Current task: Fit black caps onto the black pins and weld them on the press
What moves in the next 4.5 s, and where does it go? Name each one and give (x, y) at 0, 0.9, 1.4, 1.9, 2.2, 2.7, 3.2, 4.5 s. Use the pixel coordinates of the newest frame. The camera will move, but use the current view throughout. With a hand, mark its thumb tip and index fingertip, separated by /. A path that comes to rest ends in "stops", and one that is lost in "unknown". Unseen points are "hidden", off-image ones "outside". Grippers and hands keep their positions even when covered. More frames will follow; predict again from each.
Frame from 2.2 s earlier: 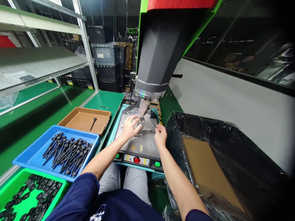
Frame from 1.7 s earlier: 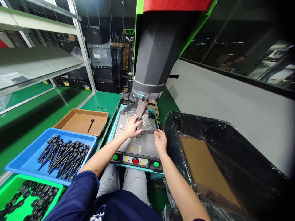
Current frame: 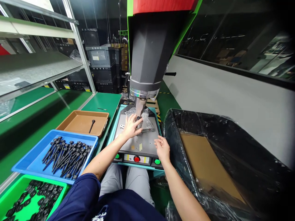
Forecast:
black pin with cap: (138, 120) (138, 120) (138, 120) (138, 120) (138, 120) (138, 120) (136, 119) (118, 157)
left hand: (141, 129)/(142, 120) (115, 154)/(112, 146) (115, 155)/(112, 146) (119, 144)/(119, 141) (136, 130)/(135, 129) (140, 123)/(138, 126) (140, 120)/(138, 124) (133, 156)/(135, 156)
right hand: (157, 140)/(157, 137) (159, 162)/(164, 153) (158, 162)/(164, 153) (158, 162)/(164, 153) (162, 159)/(165, 154) (142, 140)/(142, 136) (138, 119)/(139, 117) (132, 147)/(131, 146)

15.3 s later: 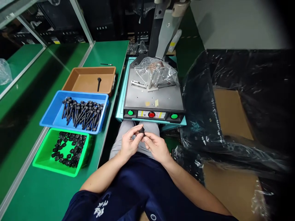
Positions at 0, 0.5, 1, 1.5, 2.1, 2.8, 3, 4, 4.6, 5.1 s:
black pin: (143, 134) (164, 139) (177, 115) (164, 86) (159, 65) (156, 64) (158, 64) stops
black cap: (142, 130) (160, 124) (182, 104) (169, 80) (163, 59) (158, 57) stops
clear plastic film: (155, 71) (155, 71) (155, 71) (157, 74) (154, 68) (150, 68) (152, 68) (155, 66) stops
left hand: (142, 135)/(142, 128) (158, 129)/(159, 124) (155, 98)/(153, 95) (159, 71)/(154, 71) (155, 64)/(151, 58) (152, 63)/(150, 56) (152, 68)/(150, 59) (149, 67)/(145, 49) (148, 70)/(146, 52) (150, 67)/(149, 61)
right hand: (144, 137)/(141, 135) (158, 127)/(153, 123) (174, 106)/(174, 104) (161, 87)/(162, 84) (156, 68)/(158, 64) (156, 64)/(156, 62) (160, 66)/(160, 60) (173, 59)/(171, 58) (175, 62)/(169, 61) (174, 63)/(168, 62)

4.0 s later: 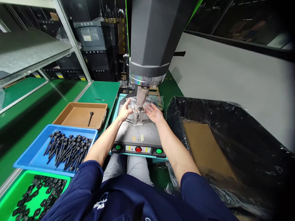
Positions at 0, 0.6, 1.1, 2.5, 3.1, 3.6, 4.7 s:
left hand: (134, 111)/(131, 98) (133, 114)/(132, 100) (134, 112)/(133, 108) (144, 120)/(144, 110) (143, 120)/(144, 110) (142, 120)/(143, 109) (117, 147)/(113, 136)
right hand: (152, 105)/(150, 104) (154, 107)/(149, 106) (153, 107)/(149, 106) (159, 116)/(158, 115) (164, 126)/(165, 125) (165, 128)/(167, 127) (161, 152)/(167, 144)

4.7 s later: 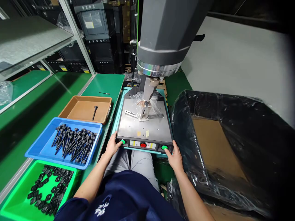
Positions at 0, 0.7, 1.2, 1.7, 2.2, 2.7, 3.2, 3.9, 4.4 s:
black pin: (142, 111) (142, 111) (142, 111) (142, 111) (142, 111) (146, 109) (154, 114) (141, 142) (122, 147)
black cap: (144, 105) hidden hidden hidden hidden (149, 105) (156, 111) (144, 135) (126, 140)
left hand: (121, 141)/(118, 131) (122, 142)/(117, 131) (121, 142)/(117, 130) (125, 138)/(122, 128) (139, 111)/(138, 110) (143, 107)/(141, 103) (142, 108)/(142, 106) (145, 144)/(146, 143) (127, 151)/(131, 150)
right hand: (166, 148)/(173, 141) (166, 149)/(174, 141) (167, 148)/(174, 141) (167, 148)/(173, 141) (154, 135)/(154, 131) (147, 106)/(149, 101) (153, 113)/(155, 109) (142, 136)/(147, 127) (124, 143)/(126, 139)

